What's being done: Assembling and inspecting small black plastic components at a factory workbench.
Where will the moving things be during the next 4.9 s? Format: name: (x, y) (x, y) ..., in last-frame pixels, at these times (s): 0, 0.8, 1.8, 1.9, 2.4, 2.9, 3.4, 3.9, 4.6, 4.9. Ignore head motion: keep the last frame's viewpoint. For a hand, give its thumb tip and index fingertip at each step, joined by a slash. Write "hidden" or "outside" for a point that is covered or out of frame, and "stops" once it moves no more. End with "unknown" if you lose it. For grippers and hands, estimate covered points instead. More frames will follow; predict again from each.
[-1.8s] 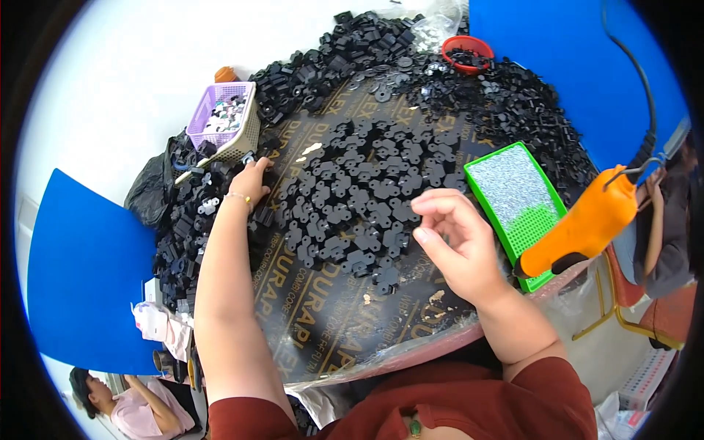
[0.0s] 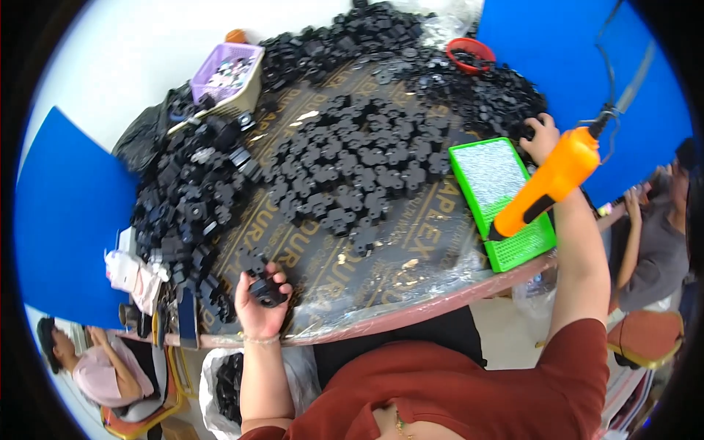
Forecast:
black plastic housing: (255, 265) (249, 262) (288, 167) (289, 180) (315, 192) (321, 194) (338, 213) (337, 215) (329, 220) (325, 222)
black plastic housing: (267, 291) (265, 290) (285, 217) (289, 223) (312, 235) (306, 225) (300, 226) (299, 227) (307, 250) (298, 256)
handful of small black plastic pieces: (528, 130) (593, 163) (431, 258) (416, 254) stops
small black plastic insert: hidden hidden hidden hidden hidden (367, 152) (355, 184) (352, 209) hidden hidden
left hand: (239, 274)/(261, 264) (238, 271)/(252, 262) (263, 177)/(291, 178) (268, 186)/(298, 174) (298, 202)/(313, 187) (314, 213)/(310, 180) (324, 223)/(298, 181) (320, 225)/(299, 180) (309, 225)/(300, 183) (307, 228)/(305, 201)
right hand: (528, 141)/(530, 123) (577, 161)/(581, 139) (431, 235)/(438, 192) (440, 241)/(436, 215) (401, 267)/(404, 266) (375, 169)/(370, 143) (369, 189)/(360, 178) (361, 204)/(347, 202) (345, 231)/(331, 191) (339, 245)/(324, 188)

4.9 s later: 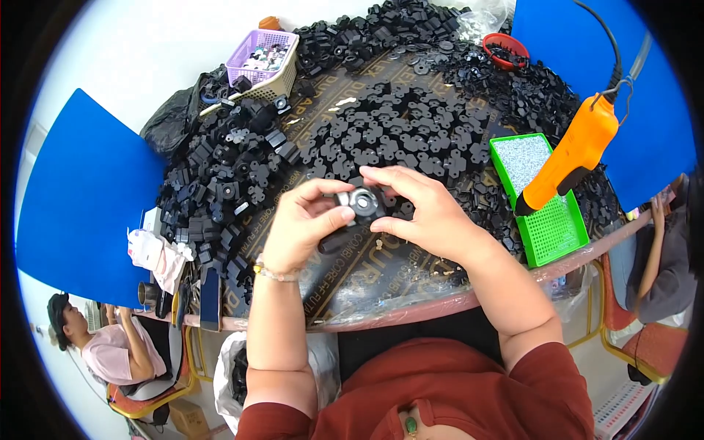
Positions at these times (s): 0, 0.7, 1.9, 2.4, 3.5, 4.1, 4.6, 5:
black plastic housing: (333, 239) (271, 180) (364, 168) (377, 174) hidden hidden hidden hidden
black plastic housing: hidden hidden hidden hidden (282, 150) (326, 131) (380, 174) (386, 186)
small black plastic insert: hidden hidden (409, 151) (396, 169) hidden hidden hidden hidden
small black plastic insert: hidden hidden hidden hidden hidden (446, 172) (415, 152) (401, 187)
left hand: (345, 210)/(344, 183) (259, 143)/(273, 141) (349, 171)/(361, 155) (358, 179)/(368, 159) (285, 154)/(284, 137) (311, 138)/(317, 117) (365, 180)/(371, 156) (375, 189)/(378, 158)
right hand: (378, 229)/(366, 169) (447, 204)/(446, 191) (408, 161)/(407, 138) (404, 162)/(392, 154) (462, 223)/(463, 211) (450, 180)/(451, 168) (420, 170)/(412, 144) (410, 193)/(390, 170)

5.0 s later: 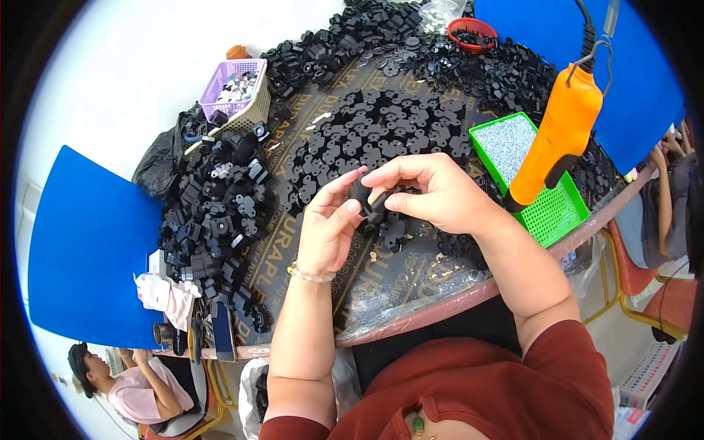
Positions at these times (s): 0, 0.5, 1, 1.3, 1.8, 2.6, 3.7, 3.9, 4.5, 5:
black plastic housing: (366, 199) (370, 198) (356, 190) (323, 248) (321, 233) hidden hidden hidden hidden hidden
black plastic housing: hidden hidden hidden hidden hidden (291, 150) (364, 220) (362, 219) (350, 243) (334, 234)
small black plastic insert: hidden hidden hidden hidden hidden (431, 152) (380, 212) hidden hidden hidden
left hand: (357, 204)/(356, 172) (367, 211)/(358, 174) (361, 214)/(338, 168) (320, 269)/(323, 236) (326, 238)/(329, 219) (296, 162)/(279, 133) (353, 236)/(346, 199) (352, 243)/(341, 200) (344, 264)/(338, 232) (345, 242)/(338, 225)
right hand: (390, 203)/(366, 184) (386, 201)/(369, 158) (396, 197)/(388, 152) (449, 216)/(444, 211) (457, 207)/(452, 195) (443, 160)/(439, 148) (380, 229)/(377, 198) (381, 241)/(377, 194) (386, 247)/(368, 216) (444, 241)/(454, 225)

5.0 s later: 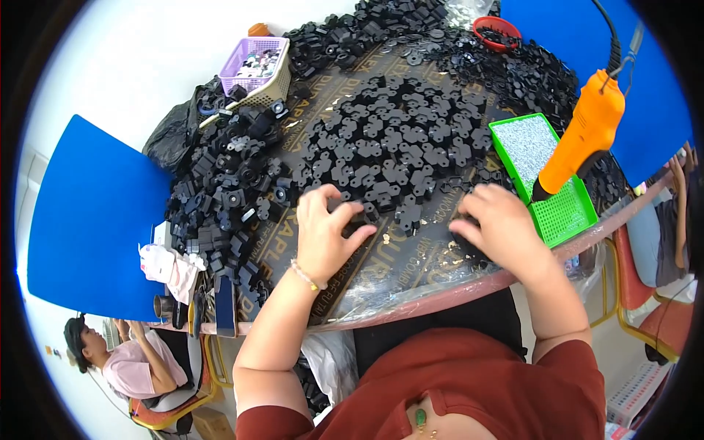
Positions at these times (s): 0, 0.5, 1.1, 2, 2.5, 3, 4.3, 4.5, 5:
black plastic housing: hidden (267, 184) (353, 182) (382, 201) (373, 217) (353, 220) hidden hidden hidden
black plastic housing: hidden hidden hidden hidden hidden hidden (364, 183) (374, 182) (390, 193)
small black plastic insert: hidden hidden (399, 145) (397, 189) hidden hidden hidden hidden hidden
small black plastic insert: hidden hidden hidden hidden hidden hidden (397, 180) (387, 191) hidden
left hand: (358, 223)/(352, 206) (274, 192)/(266, 170) (334, 179)/(330, 156) (365, 206)/(370, 165) (367, 236)/(362, 185) (376, 237)/(375, 212) (341, 173)/(365, 150) (361, 182)/(372, 152) (379, 195)/(389, 162)
right hand: (457, 229)/(468, 215) (465, 238)/(473, 226) (418, 150)/(411, 137) (405, 190)/(392, 178) (431, 181)/(433, 150) (463, 238)/(472, 222) (411, 180)/(394, 169) (402, 195)/(396, 191) (407, 190)/(403, 165)

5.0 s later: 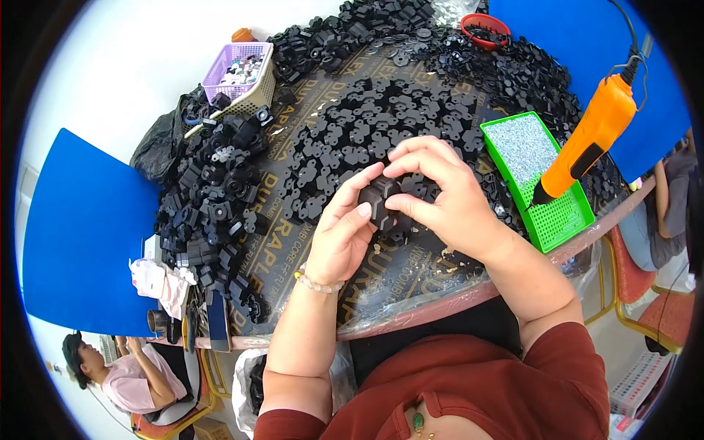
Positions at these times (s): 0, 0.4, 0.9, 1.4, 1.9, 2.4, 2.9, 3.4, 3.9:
black plastic housing: (380, 202) (376, 200) (373, 194) (343, 195) (301, 226) hidden hidden hidden hidden
black plastic housing: hidden hidden hidden hidden hidden (254, 227) (339, 158) (364, 179) (377, 190)
small black plastic insert: hidden hidden hidden hidden hidden hidden (409, 140) (398, 163) (393, 181)
left hand: (368, 205)/(377, 168) (367, 204)/(367, 167) (356, 199)/(357, 161) (348, 216)/(335, 164) (306, 244)/(309, 222) (252, 240)/(250, 212) (331, 181)/(326, 136) (359, 192)/(355, 156) (369, 199)/(365, 167)
right hand: (398, 199)/(392, 173) (391, 231)/(376, 174) (400, 224)/(390, 166) (400, 231)/(398, 135) (474, 219)/(476, 209) (481, 247)/(478, 231) (416, 157)/(405, 133) (406, 172)/(397, 138) (400, 183)/(386, 162)

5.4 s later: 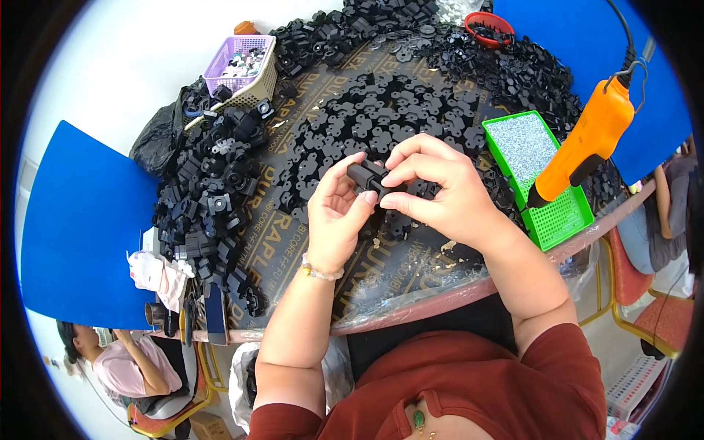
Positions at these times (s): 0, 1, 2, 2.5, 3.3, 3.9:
black plastic housing: (370, 179) (372, 181) (315, 234) hidden hidden hidden
black plastic housing: hidden hidden hidden hidden (236, 156) (344, 169)
small black plastic insert: hidden hidden hidden hidden (487, 199) (388, 166)
left hand: (373, 193)/(359, 153) (378, 199)/(360, 155) (324, 253)/(311, 234) (251, 186)/(244, 169) (232, 168)/(225, 146) (323, 180)/(340, 150)
right hand: (393, 201)/(391, 184) (402, 209)/(399, 193) (459, 197)/(463, 184) (489, 253)/(486, 245) (485, 206)/(483, 189) (406, 166)/(403, 152)

